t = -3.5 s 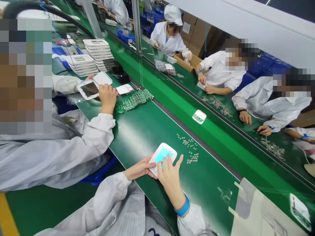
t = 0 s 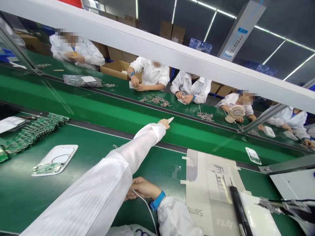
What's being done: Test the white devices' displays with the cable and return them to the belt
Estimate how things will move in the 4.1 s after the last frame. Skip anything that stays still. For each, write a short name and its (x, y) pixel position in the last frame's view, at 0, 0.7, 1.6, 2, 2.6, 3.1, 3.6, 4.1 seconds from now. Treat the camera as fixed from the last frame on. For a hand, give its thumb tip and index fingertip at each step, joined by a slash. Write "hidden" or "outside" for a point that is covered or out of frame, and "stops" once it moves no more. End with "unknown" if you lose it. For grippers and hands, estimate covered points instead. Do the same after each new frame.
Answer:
white display device: (170, 121) (139, 163) (153, 185) (157, 196) (157, 190) (155, 184) (140, 116) (150, 124)
white USB cable: hidden (147, 225) (154, 218) (147, 218) (149, 209) (152, 212) (160, 228) (164, 233)
left hand: (172, 126)/(170, 124) (112, 170)/(128, 166) (127, 194)/(131, 188) (130, 203)/(136, 206) (133, 192)/(137, 205) (131, 184)/(125, 195) (133, 125)/(129, 128) (152, 129)/(150, 126)

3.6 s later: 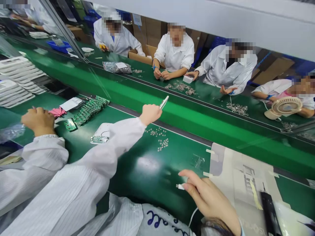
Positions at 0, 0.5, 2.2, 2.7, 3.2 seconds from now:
white display device: (164, 102) (173, 112) (186, 120) (189, 121) (193, 123)
white USB cable: (192, 214) (197, 220) (185, 202) (184, 199) (182, 199)
left hand: (161, 111)/(157, 114) (177, 117)/(175, 114) (185, 124)/(185, 121) (189, 133)/(191, 128) (193, 134)/(194, 129)
right hand: (187, 184)/(179, 176) (193, 192)/(184, 184) (194, 204)/(185, 199) (193, 204)/(183, 198) (191, 204)/(181, 198)

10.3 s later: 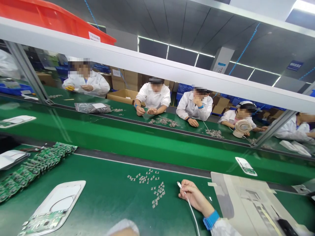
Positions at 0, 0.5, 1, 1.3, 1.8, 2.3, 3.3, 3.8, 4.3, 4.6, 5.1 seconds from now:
white display device: hidden hidden hidden hidden hidden (31, 197) (31, 197) (82, 213) (131, 229) (181, 171) (181, 170)
white USB cable: (191, 208) (200, 213) (200, 217) (200, 217) (201, 220) (202, 219) (202, 218) (200, 217) (197, 224) (201, 234) outside
right hand: (183, 183)/(182, 188) (191, 176)/(187, 178) (193, 176)/(189, 178) (193, 176)/(190, 179) (193, 176)/(190, 178) (194, 176)/(190, 176) (192, 177)/(189, 180) (190, 177)/(187, 179) (187, 178)/(184, 178) (190, 183)/(187, 182) (189, 185)/(187, 186)

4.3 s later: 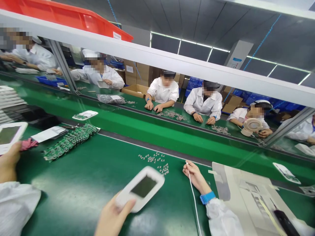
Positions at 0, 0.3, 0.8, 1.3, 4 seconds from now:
white display device: (140, 189) (183, 154) (185, 153) (186, 152) (202, 145)
white USB cable: (194, 198) (196, 205) (197, 208) (198, 208) (203, 209)
left hand: (138, 196)/(139, 191) (185, 156)/(182, 156) (183, 158)/(182, 157) (184, 158)/(182, 157) (189, 166)/(187, 163)
right hand: (189, 162)/(186, 162) (190, 166)/(188, 166) (190, 168)/(188, 169) (189, 168)/(188, 169) (194, 167)/(189, 170)

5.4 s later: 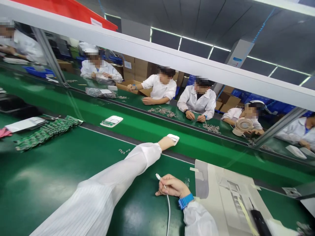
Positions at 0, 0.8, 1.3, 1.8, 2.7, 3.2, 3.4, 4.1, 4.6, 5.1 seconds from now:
white display device: (112, 121) (112, 121) (122, 122) (122, 121) (124, 117) (135, 119) (136, 120) (142, 123) (146, 127) (150, 129)
white USB cable: (169, 205) (165, 199) (165, 198) (166, 199) (168, 193) (170, 188) (171, 188) (173, 195) (171, 192) (173, 197)
left hand: (178, 141)/(176, 140) (144, 129)/(144, 123) (129, 127)/(127, 125) unknown
right hand: (161, 179)/(160, 187) (159, 178)/(158, 188) (159, 178)/(158, 188) (162, 169)/(159, 172) (166, 161)/(165, 162) (168, 156)/(165, 160) (170, 156)/(166, 160) (172, 156)/(169, 163) (175, 160)/(170, 163) (175, 162)/(170, 168)

